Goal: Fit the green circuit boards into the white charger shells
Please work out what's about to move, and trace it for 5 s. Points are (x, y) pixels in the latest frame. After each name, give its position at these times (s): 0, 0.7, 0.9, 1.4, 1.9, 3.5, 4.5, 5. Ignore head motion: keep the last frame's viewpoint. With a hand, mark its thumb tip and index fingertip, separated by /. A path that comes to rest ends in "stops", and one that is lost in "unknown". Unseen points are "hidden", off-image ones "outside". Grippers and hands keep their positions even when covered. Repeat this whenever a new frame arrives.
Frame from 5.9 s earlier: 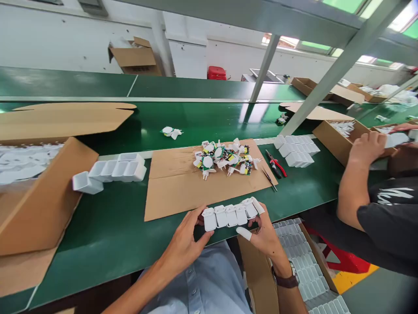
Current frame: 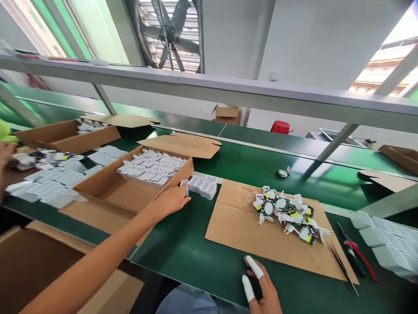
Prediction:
white charger shell: (184, 186) (220, 252) (225, 253) (224, 259) (225, 261) hidden (226, 258) (218, 257)
green circuit board with plug: hidden hidden (269, 209) (244, 231) (245, 232) (239, 242) (243, 250) (229, 258)
green circuit board with plug: (284, 173) (284, 173) (284, 173) (284, 173) (284, 173) (248, 164) (246, 201) (246, 201)
left hand: (191, 194)/(187, 189) (217, 258)/(217, 262) (219, 261)/(223, 264) (221, 269)/(225, 259) (229, 291)/(233, 246) (252, 167)/(249, 163) (226, 280)/(227, 237) (220, 269)/(223, 240)

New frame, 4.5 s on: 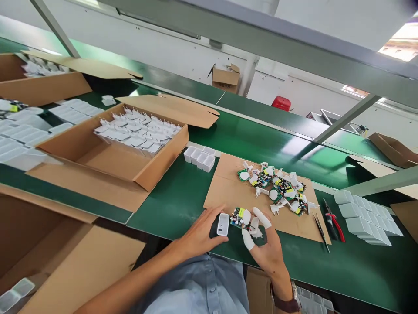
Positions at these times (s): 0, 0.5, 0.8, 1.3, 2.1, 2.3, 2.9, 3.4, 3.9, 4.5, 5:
white charger shell: (223, 224) (217, 225) (217, 225) (217, 225) (217, 226) (218, 229) (217, 227) (214, 228) (216, 227) (220, 227) (227, 232)
green circuit board with plug: (242, 219) (229, 226) (228, 225) (227, 224) (225, 229) (223, 228) (219, 226) (217, 228) (217, 225) (227, 219) hidden
left hand: (223, 241)/(224, 207) (218, 233)/(222, 210) (216, 233)/(222, 210) (216, 232)/(222, 211) (217, 234)/(222, 211) (216, 236)/(223, 213) (218, 226)/(216, 209) (215, 224)/(212, 220) (215, 234)/(215, 208) (221, 236)/(217, 210) (226, 237)/(227, 217)
right hand: (248, 229)/(252, 209) (239, 238)/(235, 216) (239, 237)/(235, 212) (239, 236)/(232, 211) (233, 240)/(222, 215) (236, 234)/(227, 218) (225, 240)/(217, 228) (225, 240)/(222, 226) (227, 246)/(219, 235) (227, 235)/(226, 223) (232, 228)/(226, 223)

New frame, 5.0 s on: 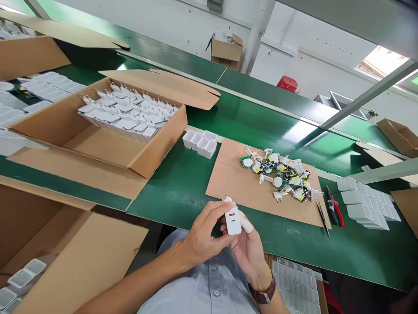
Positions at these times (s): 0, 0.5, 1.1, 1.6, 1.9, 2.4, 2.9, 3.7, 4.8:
left hand: (232, 225)/(233, 206) (228, 225)/(231, 207) (229, 225)/(233, 208) (231, 228)/(236, 210) (231, 227)/(236, 210) (230, 227)/(237, 208) (231, 230)/(237, 212) (231, 231)/(237, 214) (233, 235)/(232, 211)
right hand: (238, 217)/(230, 210) (237, 218)/(230, 213) (236, 219)/(230, 215) (238, 219)/(231, 215) (237, 220)/(231, 216) (237, 220)/(231, 218) (238, 221)/(231, 217) (238, 222)/(231, 216) (238, 221)/(235, 218)

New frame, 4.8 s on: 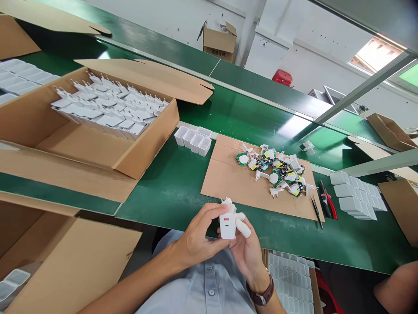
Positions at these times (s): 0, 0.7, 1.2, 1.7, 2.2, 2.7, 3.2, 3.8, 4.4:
white charger shell: (227, 225) (225, 214) (228, 221) (225, 206) (226, 205) (225, 209) (226, 211) stops
metal tweezers: (316, 210) (316, 210) (316, 210) (319, 215) (325, 219) (271, 211) (258, 227) (258, 221) (256, 233)
left hand: (230, 234)/(228, 211) (225, 225)/(222, 202) (235, 236)/(228, 207) (233, 215)/(227, 195) (233, 218)/(227, 193) (231, 221)/(226, 198) (232, 225)/(227, 200) stops
right hand: (234, 220)/(231, 217) (236, 218)/(234, 213) (255, 220)/(252, 212) (315, 221)/(308, 215) (314, 220)/(317, 209) (262, 206)/(259, 201) (248, 224)/(243, 222) (246, 221)/(243, 217) (242, 225)/(239, 221)

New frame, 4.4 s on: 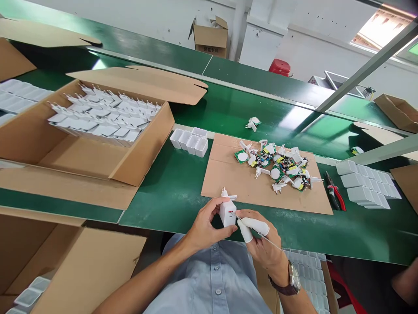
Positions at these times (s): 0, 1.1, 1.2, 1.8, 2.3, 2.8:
metal tweezers: (258, 233) (264, 230) (262, 229) (259, 229) (255, 233) (266, 226)
right hand: (243, 225)/(239, 222) (244, 225)/(245, 222) (243, 224)/(243, 222) (241, 224)/(240, 222) (238, 224)/(237, 222) (247, 222)/(249, 219)

